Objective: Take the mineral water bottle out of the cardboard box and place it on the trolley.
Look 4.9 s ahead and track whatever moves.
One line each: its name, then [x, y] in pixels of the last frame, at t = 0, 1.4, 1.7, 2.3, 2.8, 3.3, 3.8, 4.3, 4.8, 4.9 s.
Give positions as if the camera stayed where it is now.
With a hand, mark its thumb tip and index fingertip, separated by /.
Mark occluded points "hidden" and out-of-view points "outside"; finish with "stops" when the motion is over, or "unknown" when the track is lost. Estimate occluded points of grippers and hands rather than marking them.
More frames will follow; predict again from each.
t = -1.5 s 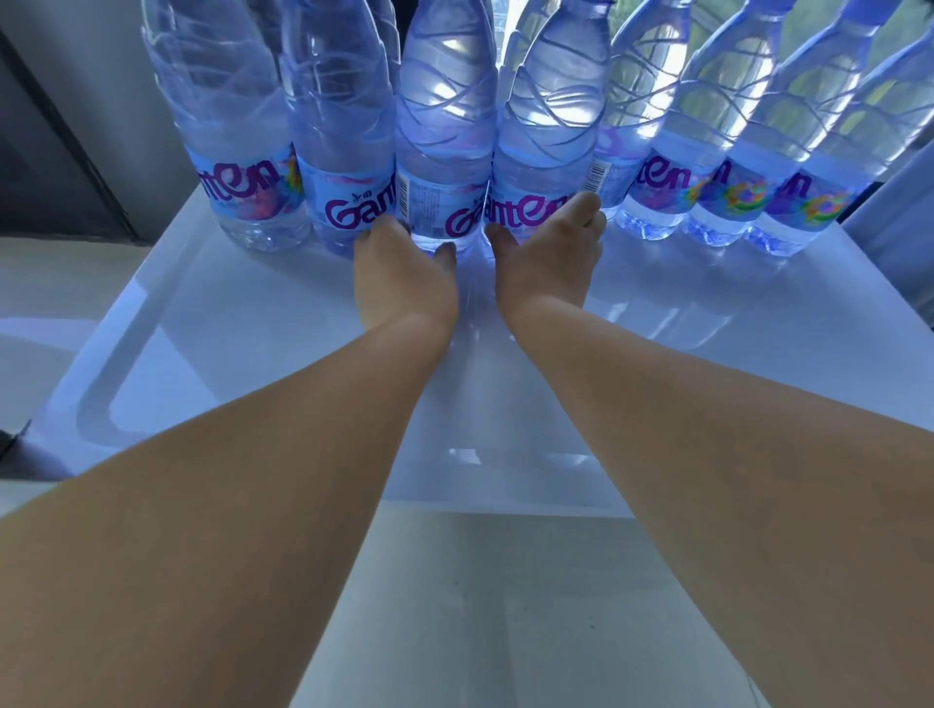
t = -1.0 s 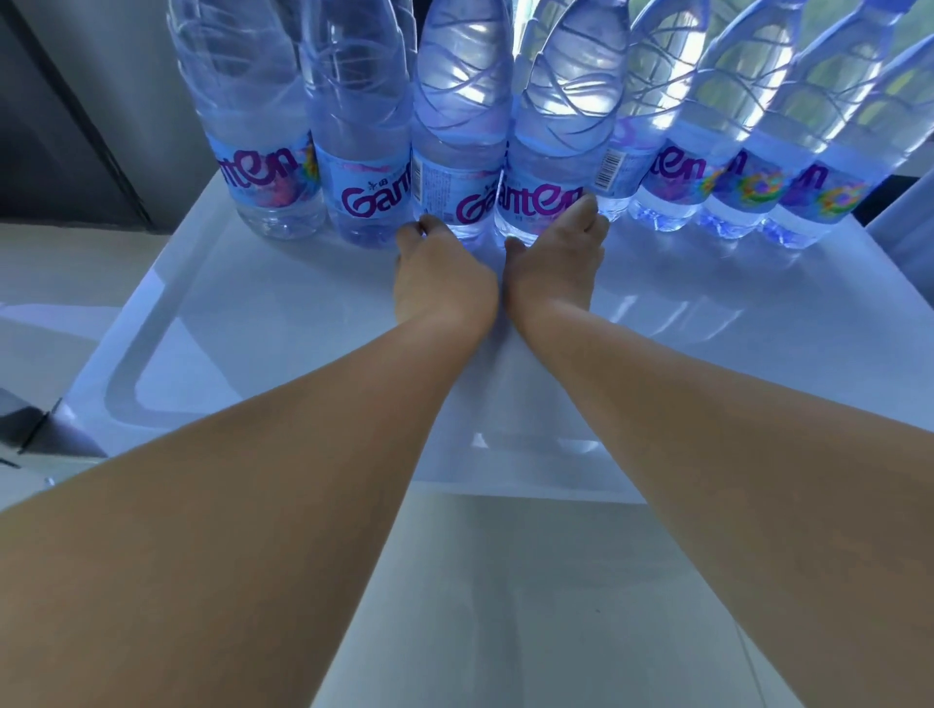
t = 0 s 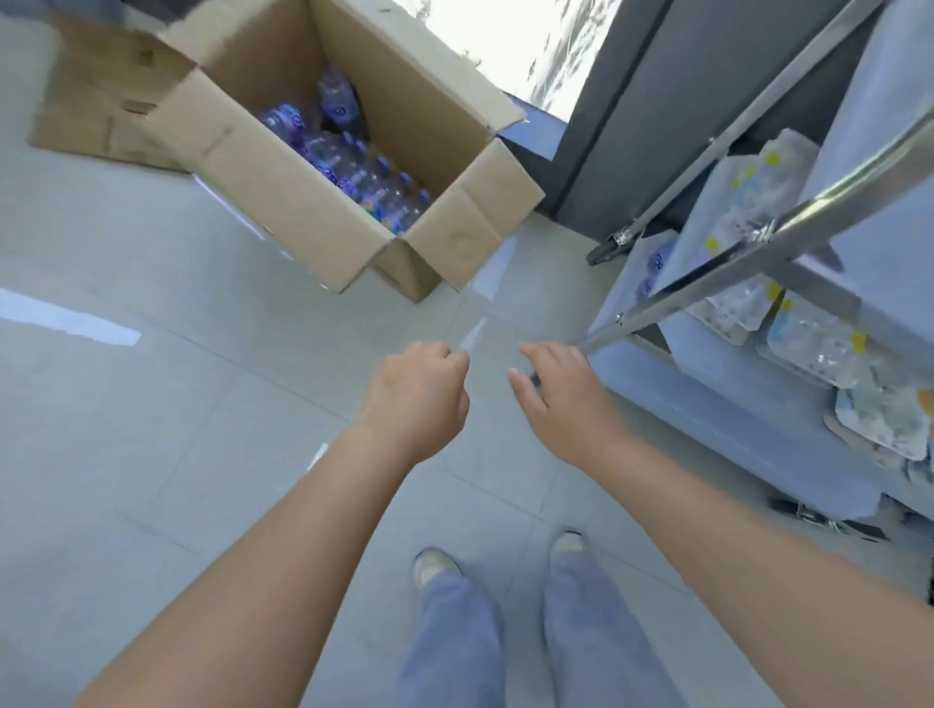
Ganten water bottle: hidden [380, 180] [385, 202] [368, 133] [376, 58] [477, 346] [716, 470] [791, 492] [755, 444] [761, 435]
Ganten water bottle: hidden [393, 201] [399, 225] [401, 163] [419, 101] [527, 422] [752, 535] [797, 531] [784, 463] [790, 463]
left hand: [457, 371]/[455, 356] [379, 181]/[375, 176] [396, 203]/[384, 177] [378, 140]/[369, 121] [383, 75]/[392, 33] [477, 390]/[500, 325] [719, 508]/[728, 449] [795, 519]/[796, 475] [763, 457]/[764, 433] [768, 450]/[769, 421]
right hand: [512, 367]/[521, 352] [385, 198]/[403, 208] [378, 216]/[417, 225] [374, 160]/[418, 165] [375, 96]/[441, 103] [466, 411]/[522, 427] [701, 525]/[725, 539] [768, 531]/[793, 526] [747, 469]/[787, 460] [755, 466]/[795, 464]

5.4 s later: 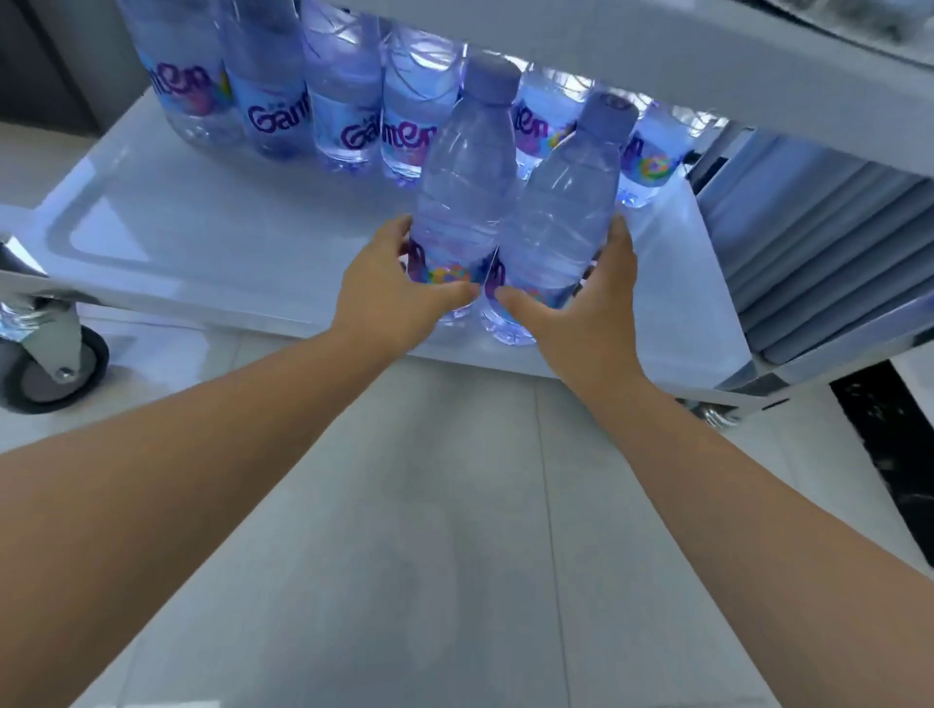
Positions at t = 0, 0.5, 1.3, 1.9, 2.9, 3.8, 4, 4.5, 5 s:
Ganten water bottle: [464, 197] [488, 161] [492, 107] [493, 104] hidden hidden hidden hidden hidden
Ganten water bottle: [558, 222] [572, 188] [566, 127] [563, 122] hidden hidden hidden hidden hidden
left hand: [493, 280]/[443, 214] [491, 224]/[463, 196] [471, 178]/[447, 168] [477, 173]/[447, 164] [72, 295]/[111, 274] unknown
right hand: [496, 288]/[581, 221] [512, 263]/[565, 230] [515, 192]/[579, 163] [517, 174]/[591, 147] [133, 265]/[153, 202] unknown

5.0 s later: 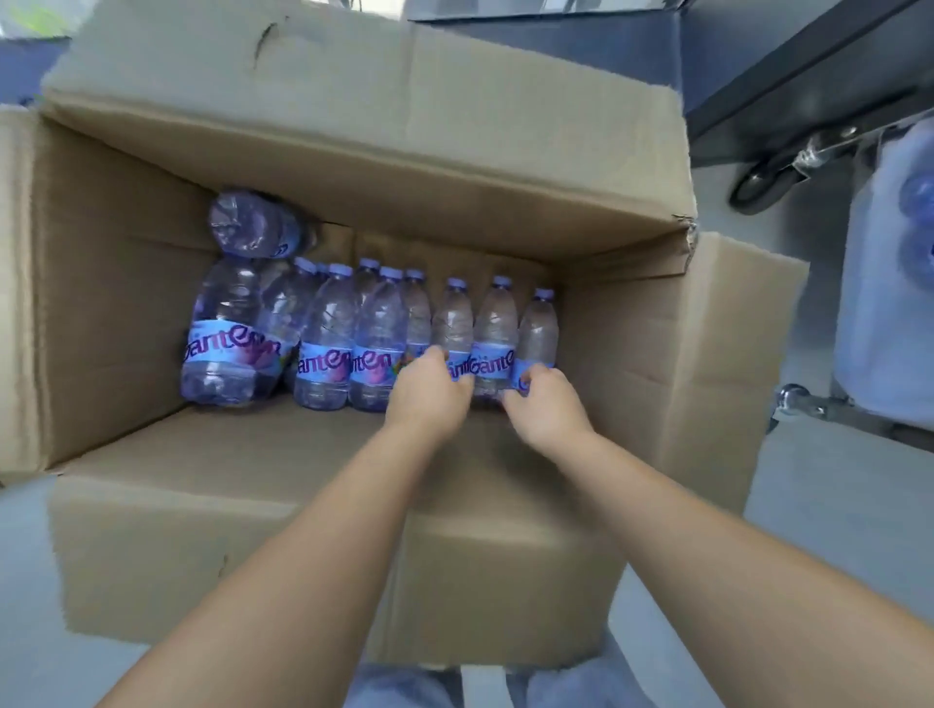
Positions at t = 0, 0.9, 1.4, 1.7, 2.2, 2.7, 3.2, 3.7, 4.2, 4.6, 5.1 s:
Ganten water bottle: [454, 339] [456, 345] [454, 371] [484, 422] outside outside outside outside outside outside outside
Ganten water bottle: [495, 339] [493, 347] [498, 374] [575, 444] outside outside outside outside outside outside outside
left hand: [466, 371]/[444, 360] [471, 323]/[447, 311] [471, 379]/[441, 341] [522, 452]/[482, 371] outside outside outside outside outside outside outside
right hand: [509, 389]/[520, 385] [477, 335]/[516, 307] [473, 381]/[517, 344] [515, 453]/[602, 405] outside outside outside outside outside outside outside

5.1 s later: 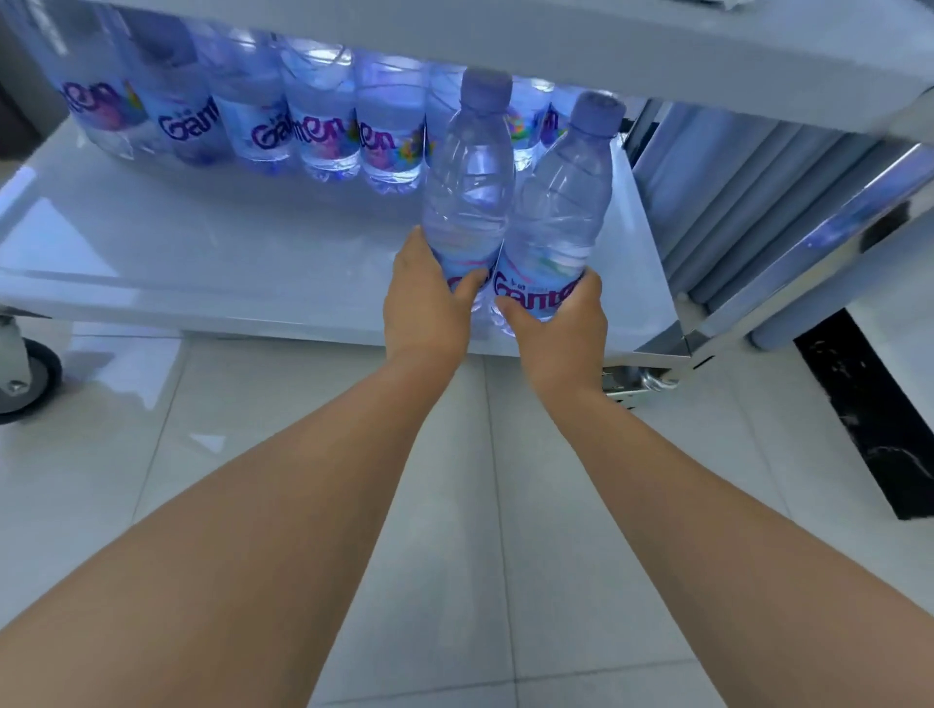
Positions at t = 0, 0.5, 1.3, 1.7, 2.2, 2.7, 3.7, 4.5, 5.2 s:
Ganten water bottle: [468, 197] [511, 156] [526, 125] [526, 122] [495, 168] stops
Ganten water bottle: [556, 219] [590, 172] [596, 131] [596, 126] [552, 176] stops
left hand: [478, 262]/[441, 230] [514, 212]/[482, 192] [534, 169]/[487, 164] [529, 171]/[484, 165] [299, 284]/[285, 245] unknown
right hand: [498, 297]/[552, 271] [537, 239]/[582, 217] [547, 184]/[591, 176] [544, 184]/[603, 167] [324, 292]/[330, 227] unknown

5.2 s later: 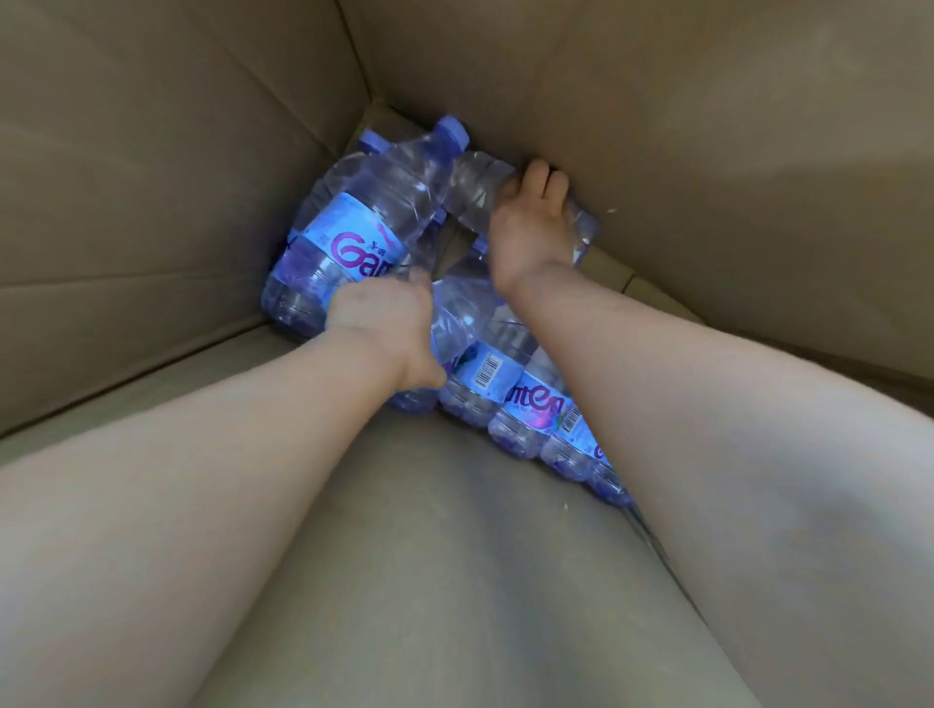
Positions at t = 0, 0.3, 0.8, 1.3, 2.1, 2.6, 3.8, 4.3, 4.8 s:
Ganten water bottle: [438, 324] [403, 313] [496, 410] hidden outside outside outside outside outside
Ganten water bottle: [518, 204] [530, 217] [628, 419] hidden outside outside outside outside outside
left hand: [439, 364]/[409, 280] [429, 338]/[363, 262] [545, 482]/[452, 364] unknown
right hand: [519, 214]/[528, 171] [526, 225]/[529, 193] [605, 490]/[715, 382] unknown

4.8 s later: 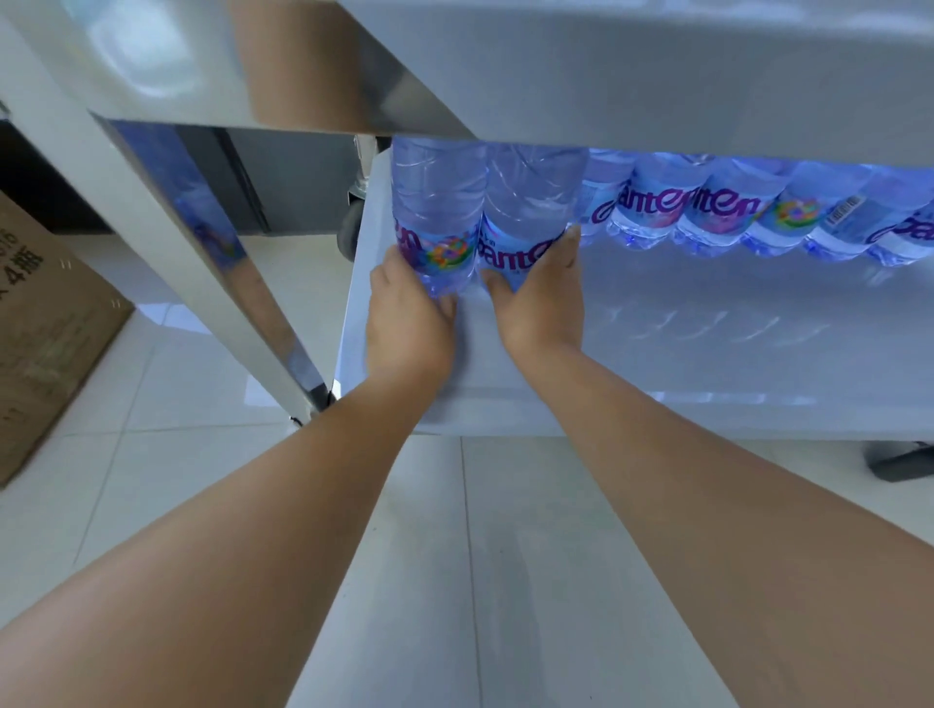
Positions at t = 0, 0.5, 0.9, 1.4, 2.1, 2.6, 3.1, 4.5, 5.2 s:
Ganten water bottle: [438, 207] [429, 215] [423, 221] [423, 221] [423, 221] [423, 221] [423, 221] [423, 221] hidden
left hand: [449, 288]/[410, 249] outside unknown
right hand: [491, 264]/[576, 220] outside/[149, 517] unknown

